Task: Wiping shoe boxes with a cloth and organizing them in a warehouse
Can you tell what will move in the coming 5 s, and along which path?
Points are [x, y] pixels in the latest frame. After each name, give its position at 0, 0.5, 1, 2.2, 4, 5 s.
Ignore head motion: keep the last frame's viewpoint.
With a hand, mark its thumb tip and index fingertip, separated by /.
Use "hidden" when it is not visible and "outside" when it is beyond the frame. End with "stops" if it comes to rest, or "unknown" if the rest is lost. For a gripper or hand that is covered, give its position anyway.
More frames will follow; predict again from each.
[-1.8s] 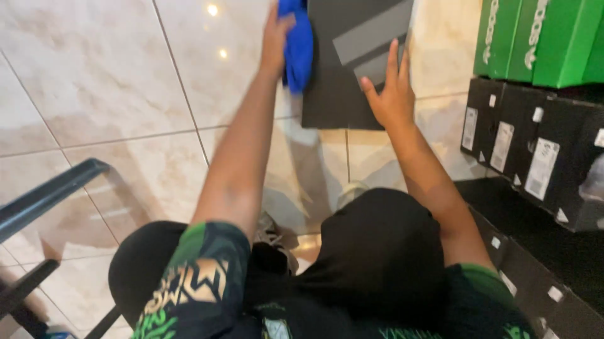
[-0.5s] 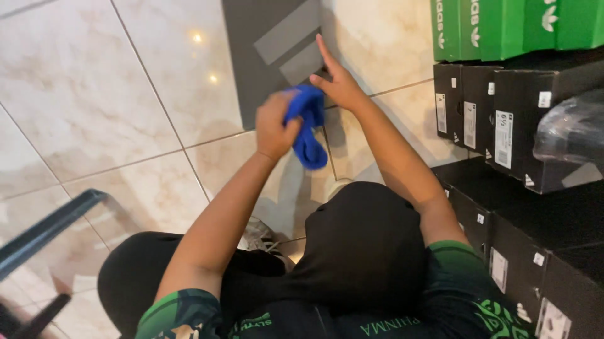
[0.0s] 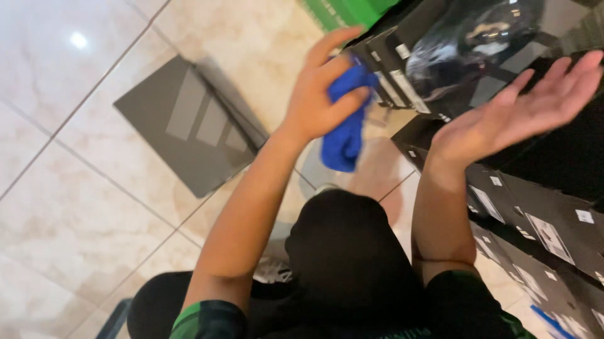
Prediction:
blue cloth: [346, 118] [396, 111] [179, 196] [267, 117] [479, 124] [315, 125]
plastic-wrapped black shoe: [472, 49] [505, 43] [231, 56] [161, 126] stops
dark grey Adidas shoe box: [491, 61] [491, 61] [491, 61] [491, 61] [296, 100] [297, 99]
left hand: [359, 92]/[351, 71] [429, 86]/[462, 7] [182, 171]/[132, 98] [265, 122]/[248, 66] [259, 197]/[181, 127] [292, 156]/[270, 150]
right hand: [502, 90]/[579, 70] [504, 74]/[561, 31] [219, 117]/[213, 42] [278, 166]/[292, 89] [523, 157]/[480, 79] [329, 122]/[330, 103]

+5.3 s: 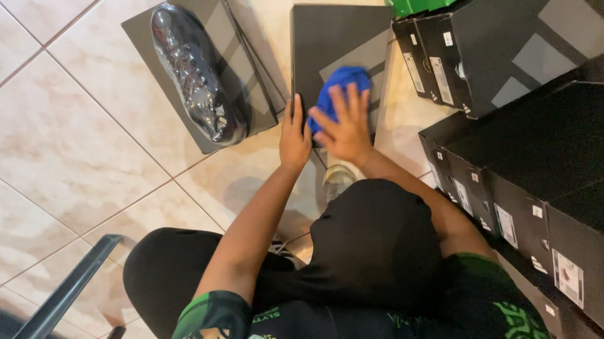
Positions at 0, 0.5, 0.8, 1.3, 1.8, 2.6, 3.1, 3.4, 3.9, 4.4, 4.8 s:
blue cloth: [340, 92] [310, 35] [329, 26] [358, 13] [364, 77] [370, 143] [314, 166] [330, 170] [286, 24] [291, 117] [291, 100]
left hand: [307, 123]/[297, 95] [310, 118]/[296, 97] [313, 117]/[300, 96] [310, 119]/[297, 97] [306, 124]/[292, 105] [306, 119]/[290, 98] [315, 118]/[298, 93] [320, 181]/[321, 147] [274, 48]/[257, 20] [288, 115]/[280, 98] [288, 104]/[278, 86]
right hand: [314, 133]/[309, 110] [287, 82]/[278, 60] unknown

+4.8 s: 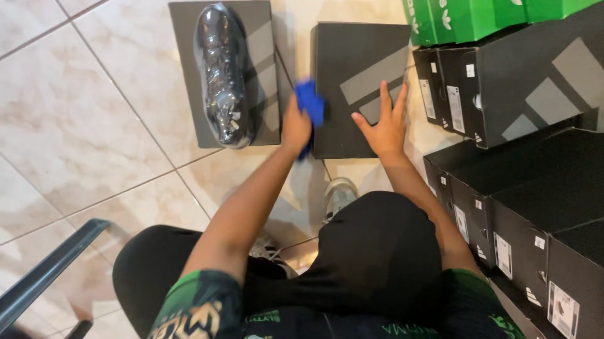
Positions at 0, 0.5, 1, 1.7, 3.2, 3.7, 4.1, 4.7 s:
blue cloth: [309, 108] [293, 129] [311, 142] [235, 124] [323, 99] [413, 201] [389, 151] [380, 145]
dark grey Adidas shoe box: [361, 89] [361, 89] [354, 94] [305, 93] [312, 92] [351, 88] [350, 87] [342, 83]
left hand: [305, 111]/[298, 93] [297, 118]/[298, 109] [312, 128]/[303, 127] [198, 113]/[215, 96] [252, 134]/[228, 92] [341, 129]/[345, 102] [306, 98]/[308, 75] [212, 103]/[202, 91]
right hand: [353, 117]/[384, 83] [384, 108]/[406, 83] [388, 109]/[399, 85] [238, 142]/[244, 95] [337, 117]/[339, 98] [393, 183]/[396, 165] [375, 126]/[386, 124] [365, 121]/[367, 111]

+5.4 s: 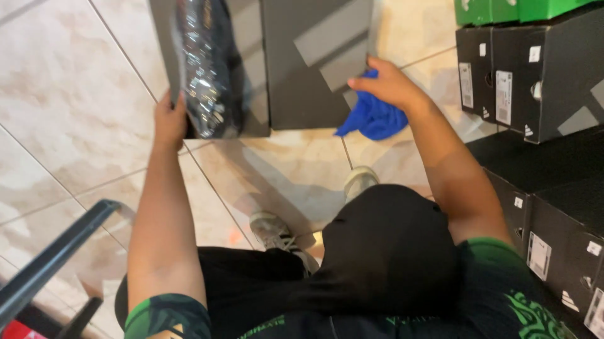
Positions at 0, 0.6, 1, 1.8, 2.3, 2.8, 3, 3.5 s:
blue cloth: [375, 115] [328, 94] [463, 128] [481, 149] [449, 168] [408, 203] [418, 181] [431, 121]
dark grey Adidas shoe box: [213, 58] [145, 62] [144, 57] stops
plastic-wrapped black shoe: [208, 64] [136, 71] stops
dark grey Adidas shoe box: [318, 52] [239, 42] [234, 34] stops
dark grey Adidas shoe box: [557, 80] [557, 80] [557, 80] [548, 90] [546, 116] [417, 117] [396, 102] [383, 67]
left hand: [183, 97]/[181, 86] [136, 114]/[134, 103] [223, 12]/outside [561, 64]/[536, 38] [528, 81]/[534, 38] [347, 145]/[333, 97] [331, 160]/[311, 130] [342, 130]/[326, 111]
right hand: [354, 86]/[353, 73] [302, 68]/[310, 38] [506, 128]/[525, 108] [534, 149]/[530, 137] [471, 171]/[483, 154] [406, 192]/[421, 157] [411, 152]/[417, 129] [426, 87]/[433, 71]

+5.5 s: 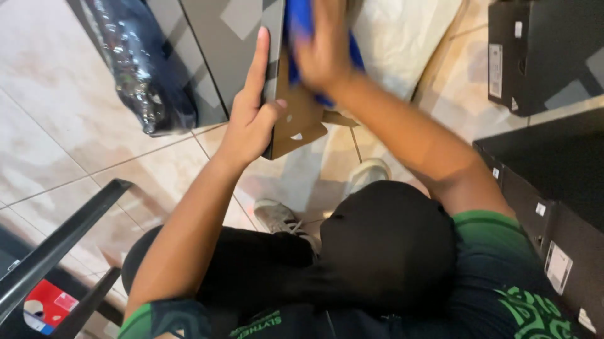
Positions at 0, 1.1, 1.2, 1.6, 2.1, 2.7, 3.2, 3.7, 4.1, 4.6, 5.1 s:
blue cloth: hidden [375, 106] [511, 171] [455, 155] [438, 115] [441, 113] outside [433, 67] [434, 107] [434, 103] [352, 45]
dark grey Adidas shoe box: [363, 52] [376, 31] [393, 28] [427, 32] [415, 28] stops
left hand: [275, 111]/[264, 40] [290, 102]/[267, 34] [303, 100]/[284, 31] [382, 82]/[372, 35] [372, 39]/[332, 19] [366, 38]/[335, 30] [351, 47]/[336, 15] [356, 43]/[339, 11] [354, 44]/[338, 10] [418, 137]/[439, 94] [345, 7]/outside

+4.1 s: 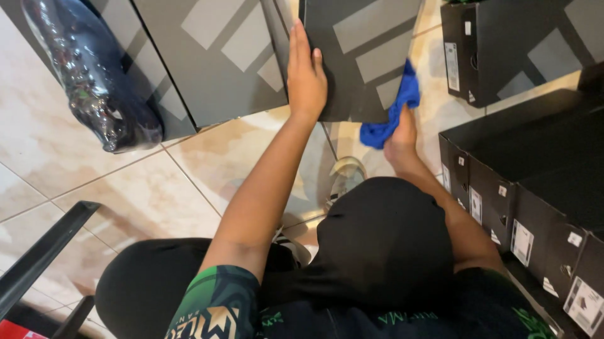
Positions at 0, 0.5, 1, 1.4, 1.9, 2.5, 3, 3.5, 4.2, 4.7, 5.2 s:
blue cloth: [396, 111] [394, 109] [314, 56] [320, 123] [365, 138] [337, 91] [187, 154] [73, 269] [120, 241] [273, 188] [305, 157]
dark grey Adidas shoe box: [361, 45] [361, 45] [361, 45] [361, 45] [361, 45] [359, 44] [172, 153] outside [87, 192] [92, 196] [92, 196]
left hand: [316, 55]/[297, 24] [382, 141]/[397, 101] [303, 20]/[296, 8] [311, 122]/[291, 107] [362, 124]/[346, 124] [338, 74]/[322, 53] [139, 124]/[112, 78] [39, 280]/[41, 272] [105, 244]/[94, 229] [264, 193]/[300, 173] [346, 143]/[343, 136]
right hand: [403, 107]/[394, 97] [391, 138]/[401, 107] [362, 80]/[400, 44] [367, 84]/[398, 48] [363, 86]/[394, 52] [377, 91]/[389, 63] [324, 110]/[335, 25] [71, 239]/[3, 197] [185, 230]/[198, 216] [483, 94]/[516, 99] [513, 100]/[495, 97]

